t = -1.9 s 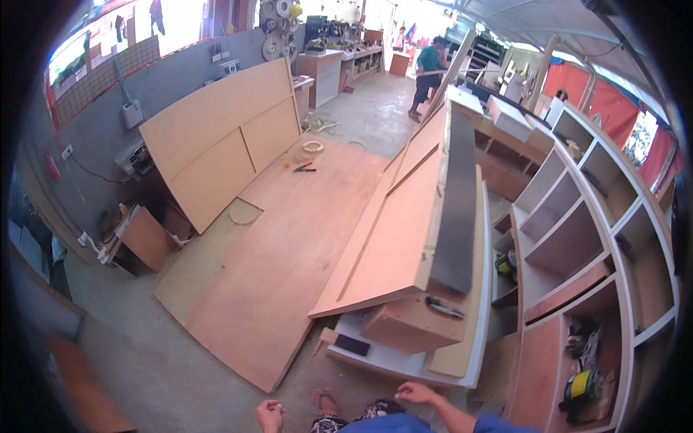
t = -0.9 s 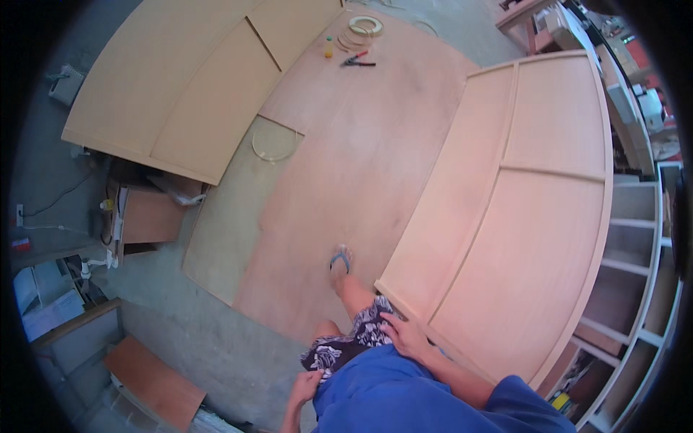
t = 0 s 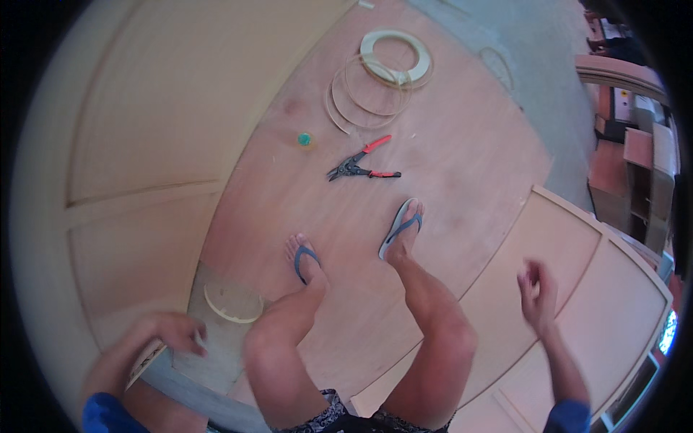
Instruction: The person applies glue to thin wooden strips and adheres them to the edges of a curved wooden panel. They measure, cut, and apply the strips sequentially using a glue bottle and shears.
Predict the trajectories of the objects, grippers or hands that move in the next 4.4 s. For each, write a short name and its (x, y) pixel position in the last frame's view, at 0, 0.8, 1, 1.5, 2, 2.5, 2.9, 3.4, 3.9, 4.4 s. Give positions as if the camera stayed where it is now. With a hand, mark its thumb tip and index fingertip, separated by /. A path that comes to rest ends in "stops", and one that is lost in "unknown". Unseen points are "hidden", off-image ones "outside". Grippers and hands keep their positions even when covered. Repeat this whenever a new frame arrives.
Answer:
thin pale wooden edging strip: hidden (339, 79) (325, 39) (217, 122) (154, 141) (134, 165) (133, 187) stops
left hand: (206, 361)/(204, 344) (254, 86)/(243, 96) (299, 44)/(303, 57) (118, 187)/(110, 195) (78, 188)/(75, 199) (75, 193)/(69, 201) (70, 210)/(64, 213) (73, 198)/(63, 201) (71, 200)/(64, 197) (70, 197)/(64, 196)
right hand: (515, 279)/(518, 269) (323, 60)/(321, 54) (348, 48)/(348, 37) (377, 86)/(356, 62) (260, 92)/(238, 93) (228, 136)/(211, 128) (214, 168)/(214, 161) (200, 187)/(210, 177) (191, 188)/(197, 195) (188, 186)/(193, 193)

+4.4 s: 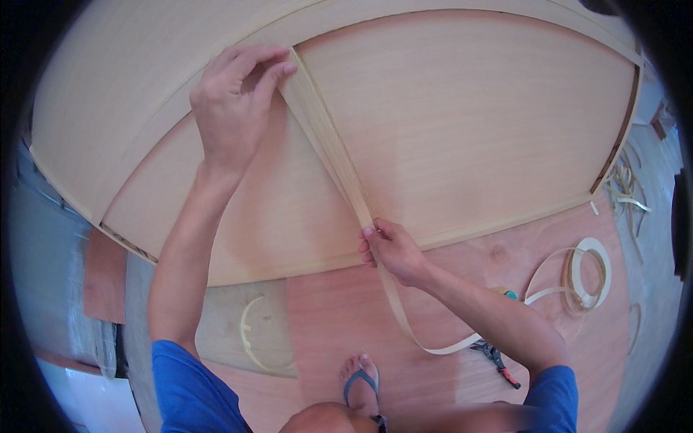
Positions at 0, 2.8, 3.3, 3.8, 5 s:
thin pale wooden edging strip: (332, 152) (325, 192) (325, 192) (346, 256) (453, 344)
right hand: (366, 228)/(362, 239) (386, 254)/(383, 257) (385, 254)/(383, 257) (393, 283)/(390, 286) (497, 393)/(513, 355)

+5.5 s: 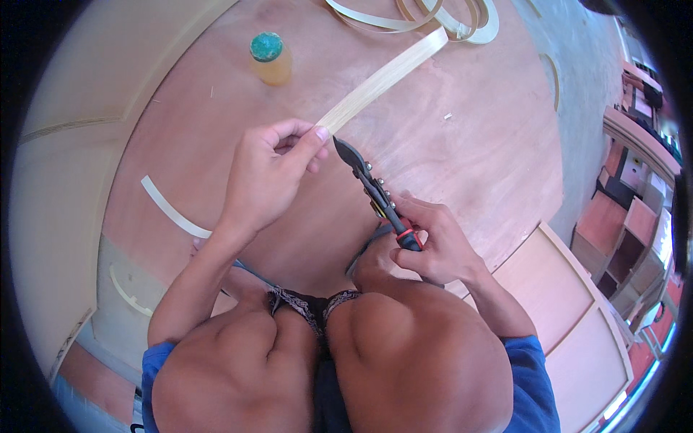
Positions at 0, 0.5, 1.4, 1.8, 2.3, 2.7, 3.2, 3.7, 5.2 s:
thin pale wooden edging strip: (200, 232) (202, 232) (205, 235) (206, 237) (205, 235) (205, 232) (206, 231) (284, 185) (187, 246)
red and black handled shears: (379, 197) (373, 189) (374, 196) (376, 199) (376, 198) (376, 198) (376, 197) (403, 168) (407, 147)
left hand: (323, 130)/(327, 140) (328, 140)/(329, 149) (327, 148)/(329, 158) (328, 151)/(329, 159) (328, 153)/(330, 161) (329, 151)/(331, 160) (328, 151)/(330, 161) (302, 150)/(310, 135) (174, 167)/(190, 180)
right hand: (402, 247)/(387, 213) (400, 242)/(389, 216) (399, 248)/(389, 215) (396, 253)/(389, 212) (396, 249)/(387, 205) (397, 247)/(391, 208) (397, 247)/(392, 210) (417, 204)/(426, 159) (283, 83)/(248, 114)

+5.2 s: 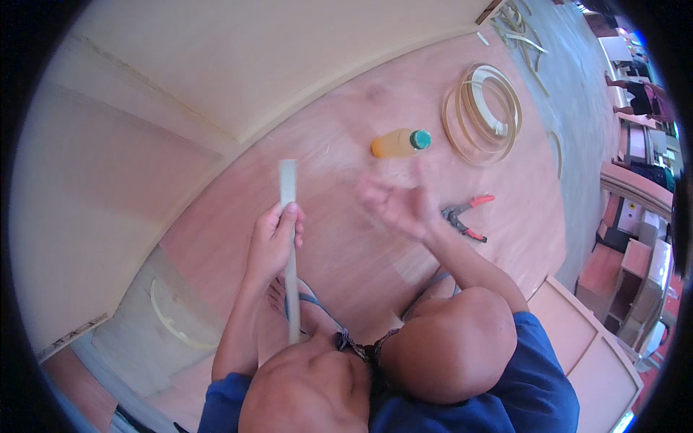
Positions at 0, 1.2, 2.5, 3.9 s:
yellow glue bottle with green cap: (398, 143) (372, 158) (340, 156) (319, 177)
left hand: (294, 204)/(303, 219) (323, 199)/(330, 188) (312, 210)/(316, 201) (298, 207)/(303, 199)
right hand: (401, 161)/(361, 177) (342, 176)/(347, 134) (330, 176)/(319, 151) (321, 159)/(323, 120)

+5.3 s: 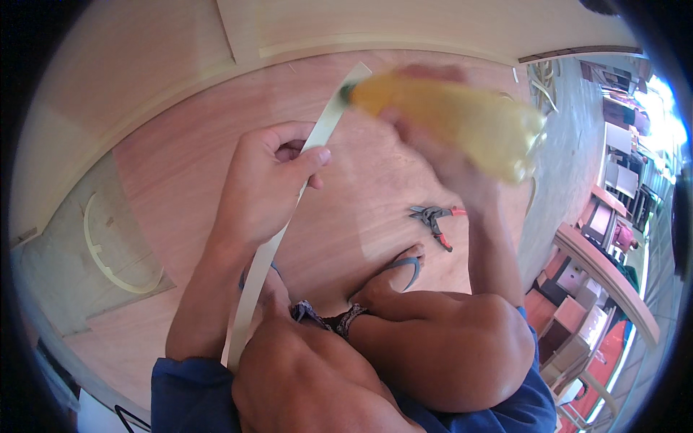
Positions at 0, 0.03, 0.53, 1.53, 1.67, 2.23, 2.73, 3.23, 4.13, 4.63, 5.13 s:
thin pale wooden edging strip: (275, 238) (275, 237) (282, 235) (291, 214) (289, 215) (284, 199) (316, 164) (309, 155) (305, 180) (310, 180) (310, 177)
yellow glue bottle with green cap: (449, 117) (439, 137) (442, 151) (485, 76) (505, 86) (436, 135) (392, 147) (447, 133) (437, 156) (483, 102) (453, 129)
left hand: (326, 154)/(329, 144) (326, 153)/(329, 143) (332, 154)/(333, 140) (328, 158)/(325, 149) (326, 156)/(323, 147) (327, 123)/(318, 110) (338, 128)/(339, 118) (327, 145)/(323, 118) (326, 152)/(328, 126) (331, 157)/(327, 132) (332, 154)/(331, 128)
right hand: (373, 126)/(379, 94) (373, 127)/(380, 92) (387, 122)/(401, 65) (427, 66)/(450, 34) (441, 70)/(464, 43) (456, 116)/(406, 97) (416, 120)/(357, 107) (397, 130)/(423, 94) (391, 131)/(412, 94) (430, 88)/(453, 62) (416, 108)/(432, 75)

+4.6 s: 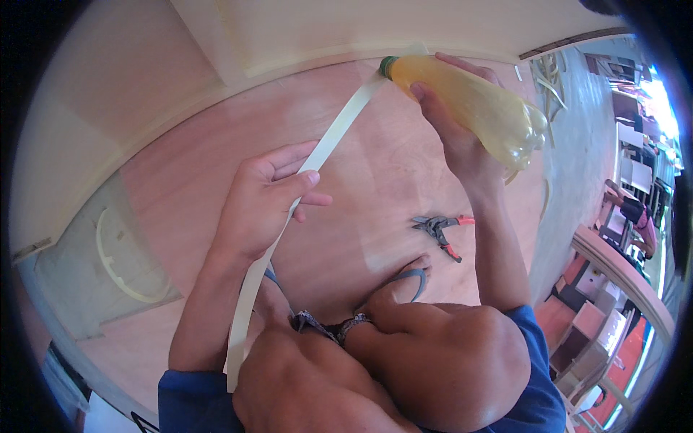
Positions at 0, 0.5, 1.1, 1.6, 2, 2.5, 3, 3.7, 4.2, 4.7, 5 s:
thin pale wooden edging strip: (298, 197) (297, 194) (305, 198) (307, 194) (307, 196) (306, 193) (300, 192) (300, 190) (322, 178) (308, 198) (306, 192)
yellow glue bottle with green cap: (469, 103) (438, 136) (497, 106) (449, 163) (494, 84) (479, 111) (459, 102) (441, 115) (399, 130) (390, 135) (394, 147)
left hand: (316, 173)/(315, 148) (316, 170)/(318, 145) (332, 165)/(332, 138) (332, 161)/(333, 137) (333, 164)/(335, 138) (326, 173)/(327, 145) (314, 177)/(319, 147) (319, 164)/(323, 128) (327, 180)/(333, 158) (302, 207)/(309, 188) (303, 197)/(310, 178)
right hand: (409, 94)/(432, 64) (397, 117)/(410, 80) (436, 88)/(463, 58) (397, 149)/(409, 108) (428, 73)/(447, 41) (416, 94)/(442, 61) (405, 89)/(426, 55) (386, 122)/(400, 86) (371, 135)/(379, 126) (364, 140)/(373, 124) (364, 151)/(373, 132)

